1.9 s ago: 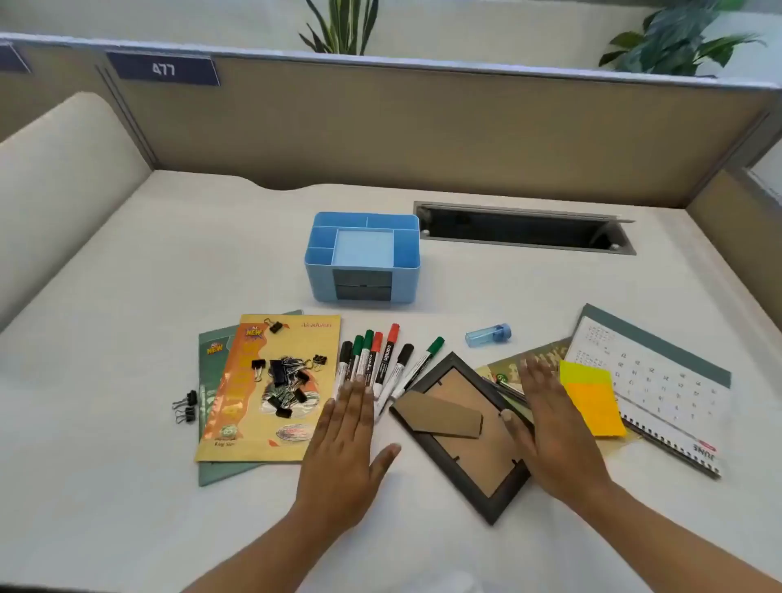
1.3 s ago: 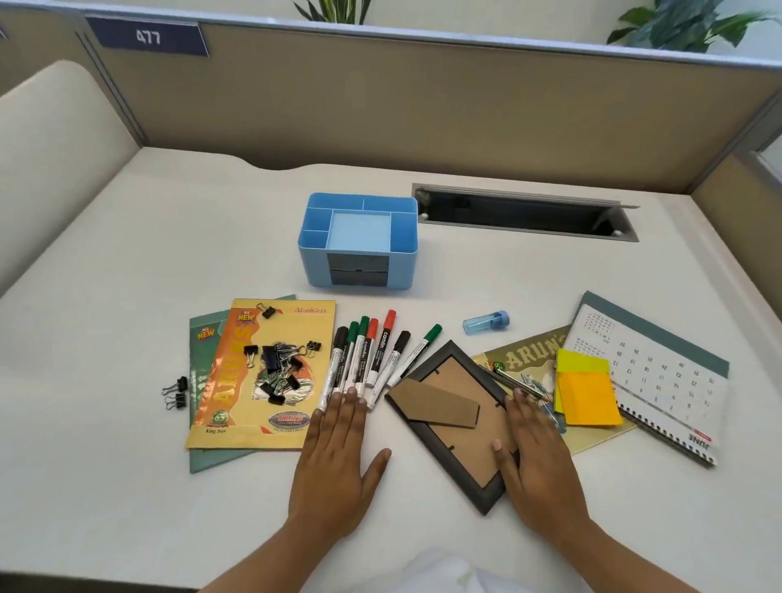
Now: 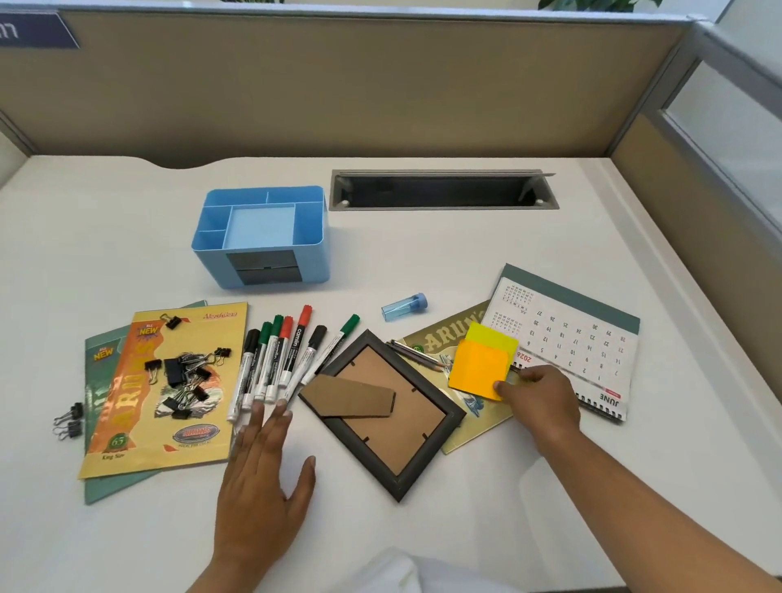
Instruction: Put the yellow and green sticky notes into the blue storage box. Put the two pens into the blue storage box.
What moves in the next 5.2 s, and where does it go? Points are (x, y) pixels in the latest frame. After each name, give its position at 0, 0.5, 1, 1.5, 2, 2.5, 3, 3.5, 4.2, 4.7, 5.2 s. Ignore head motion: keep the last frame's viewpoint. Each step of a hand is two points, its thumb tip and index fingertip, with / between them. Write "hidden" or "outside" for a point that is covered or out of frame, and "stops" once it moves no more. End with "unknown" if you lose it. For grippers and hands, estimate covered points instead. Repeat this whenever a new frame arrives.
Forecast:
orange-yellow sticky note pad: (479, 369) (478, 370) (501, 346) (409, 344) (245, 240) (231, 175) (242, 200) stops
green sticky note pad: (492, 340) (493, 339) (484, 380) (401, 387) (295, 271) (283, 162) (284, 192) (296, 198) stops
left hand: (312, 460)/(289, 406) (475, 444)/(470, 405) (474, 392)/(452, 358) (398, 316)/(393, 286) (213, 214)/(233, 207) (193, 155)/(207, 159) (203, 189)/(217, 188) (205, 208)/(192, 187) (259, 438)/(228, 406) stops
right hand: (493, 378)/(519, 373) (479, 376)/(510, 319) (506, 347)/(514, 358) (411, 349)/(421, 346) (324, 262)/(314, 257) (311, 152)/(305, 147) (302, 182)/(298, 180) (318, 209)/(323, 197) (465, 382)/(485, 349) (469, 397)/(488, 356) (424, 364)/(429, 344)

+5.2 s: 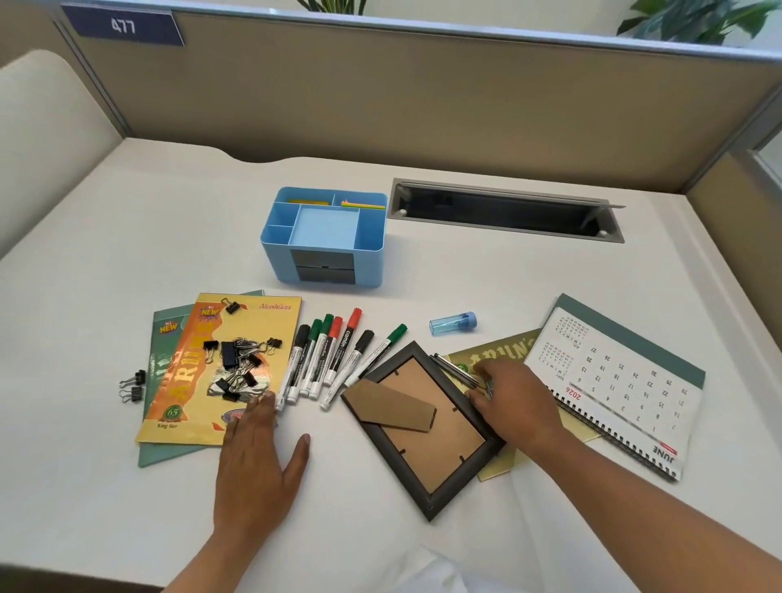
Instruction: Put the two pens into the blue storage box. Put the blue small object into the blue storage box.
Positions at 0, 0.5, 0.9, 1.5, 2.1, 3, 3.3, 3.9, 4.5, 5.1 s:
slim dark pen: (458, 373) (453, 366) (411, 332) (265, 298) (249, 198) (278, 215) hidden hidden hidden hidden
slim dark pen: (464, 370) (462, 369) (420, 334) (298, 308) (293, 195) (281, 216) hidden hidden hidden hidden
left hand: (301, 436)/(272, 398) (338, 428)/(328, 387) (355, 388)/(358, 374) (277, 311)/(288, 326) (230, 200)/(234, 195) (274, 216)/(273, 199) (257, 252)/(250, 238) (295, 440)/(290, 403) (309, 444)/(281, 407) (309, 437)/(274, 401)
right hand: (468, 385)/(474, 365) (471, 385)/(480, 387) (422, 357)/(431, 361) (289, 334)/(295, 335) (298, 194)/(296, 188) (295, 215)/(289, 204) (330, 236)/(323, 227) (496, 397)/(498, 374) (544, 433)/(572, 411) (544, 435)/(569, 409)

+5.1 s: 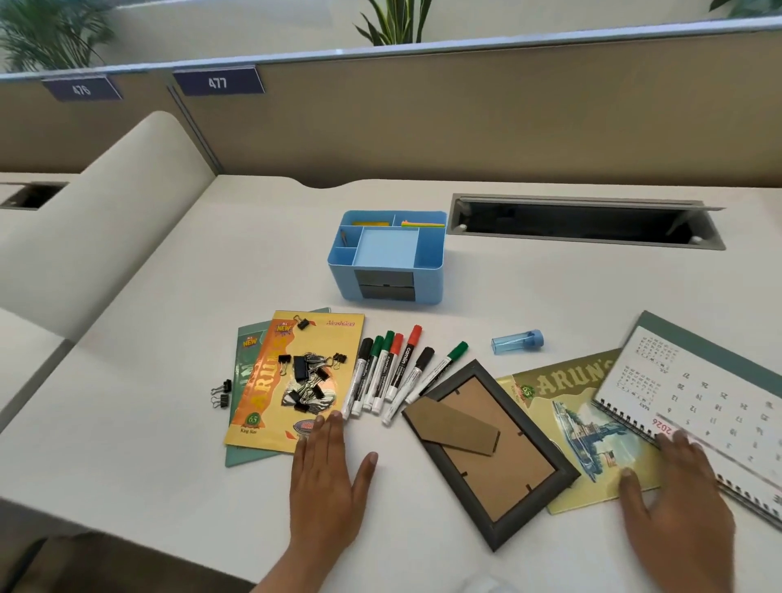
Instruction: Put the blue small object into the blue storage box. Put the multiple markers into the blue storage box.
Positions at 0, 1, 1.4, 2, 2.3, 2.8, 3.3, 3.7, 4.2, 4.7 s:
small translucent blue tube: (517, 342) (517, 342) (517, 342) (517, 340) (466, 258) (341, 237) (339, 262) stops
left hand: (371, 453)/(340, 416) (314, 365)/(307, 351) (315, 372)/(309, 364) (294, 368)/(292, 355) (279, 374)/(272, 364) (286, 382)/(280, 374) (286, 382)/(280, 374) (285, 381)/(278, 372) (284, 380)/(277, 371) (282, 366)/(270, 356)
right hand: (626, 471)/(657, 442) (622, 476)/(663, 453) (603, 439)/(627, 419) (527, 346)/(520, 331) (460, 276)/(470, 257) (338, 239)/(340, 223) (338, 256)/(341, 237) (367, 253)/(369, 244) (404, 364)/(399, 353) (438, 381)/(445, 365)

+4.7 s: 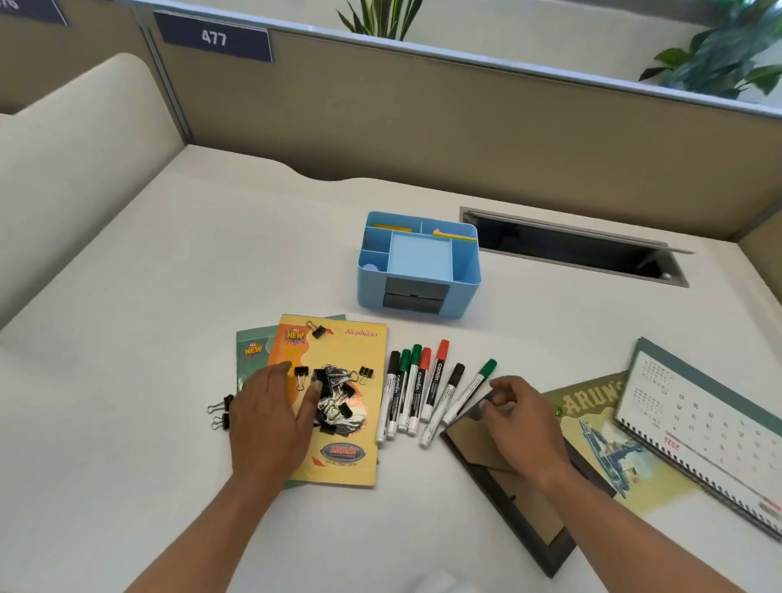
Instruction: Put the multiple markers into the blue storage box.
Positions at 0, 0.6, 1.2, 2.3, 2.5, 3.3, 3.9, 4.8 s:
black-capped marker: (387, 395) (387, 395) (387, 395) (392, 328) (417, 281) (465, 266) (461, 279) (461, 279)
green-capped marker: (469, 391) (468, 389) (491, 363) (540, 352) (538, 306) (480, 269) (476, 277) (476, 277)
left hand: (314, 382)/(290, 369) (395, 403)/(383, 407) (391, 350)/(378, 345) (396, 312)/(387, 308) (414, 269)/(412, 260) (463, 259)/(473, 245) (454, 284)/(454, 257) (407, 371)/(393, 362)
right hand: (482, 401)/(488, 384) (476, 366)/(497, 377) (501, 338)/(516, 369) (549, 339)/(555, 336) (547, 296)/(557, 285) (477, 275)/(478, 263) (487, 291)/(488, 275) (468, 381)/(471, 377)

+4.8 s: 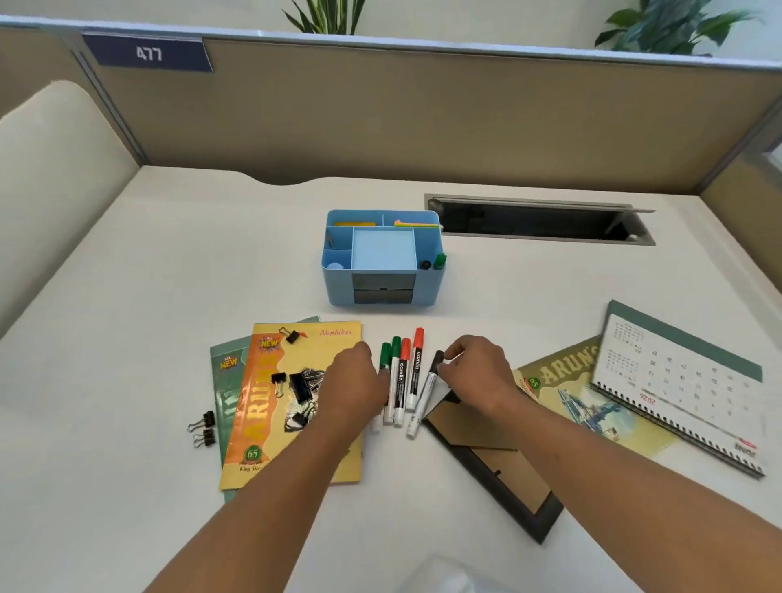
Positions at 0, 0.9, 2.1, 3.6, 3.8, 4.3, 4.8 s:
green-capped marker: (382, 373) (373, 355) (426, 236) (431, 260) stops
green-capped marker: (392, 380) (392, 380) (392, 380) (392, 380) (390, 365) (390, 353) (367, 306)
red-capped marker: (415, 369) (415, 369) (415, 369) (415, 369) (415, 369) (433, 370) (457, 332)
black-capped marker: (425, 394) (435, 372) (443, 236) (442, 252) stops
left hand: (382, 364)/(368, 357) (377, 353)/(375, 345) (418, 243)/(425, 225) (404, 400)/(384, 392) (397, 368)/(380, 375) (387, 355)/(382, 352) (372, 302)/(367, 269)
right hand: (442, 365)/(445, 361) (432, 346)/(448, 347) (453, 236)/(449, 225) (495, 396)/(488, 392) (466, 381)/(462, 381) (427, 358)/(446, 347) (453, 323)/(463, 283)

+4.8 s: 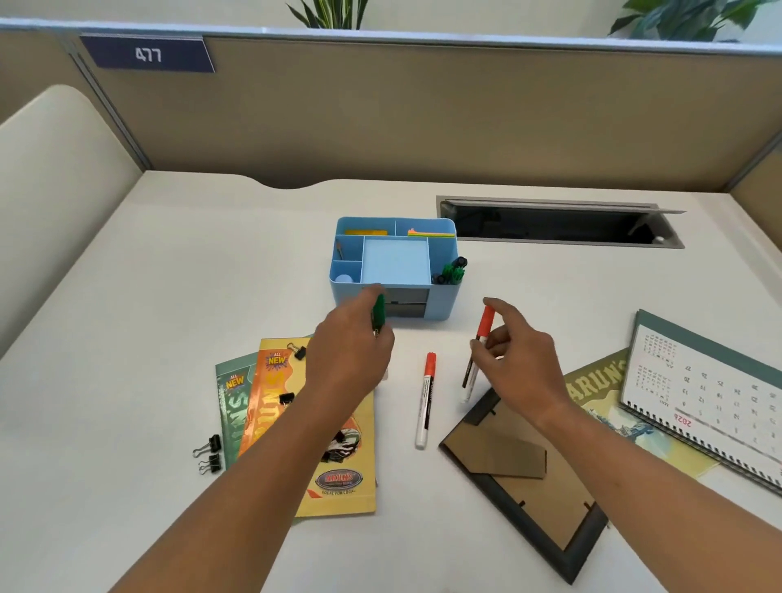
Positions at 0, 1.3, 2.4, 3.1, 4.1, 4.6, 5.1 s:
green-capped marker: (380, 324) (437, 259) hidden hidden hidden hidden hidden
red-capped marker: (425, 400) (425, 400) (433, 388) (480, 362) (453, 257) stops
red-capped marker: (478, 351) (462, 243) (443, 255) stops
left hand: (386, 320)/(380, 285) (424, 267)/(442, 243) (436, 398)/(421, 397) (456, 388)/(453, 371) (449, 417)/(440, 382) (411, 427)/(437, 382) (413, 426)/(435, 383)
right hand: (472, 341)/(483, 298) (470, 245)/(476, 212) (509, 421)/(500, 404) (503, 337)/(501, 343) (456, 239)/(463, 228) (578, 385)/(581, 373) (615, 409)/(608, 377)

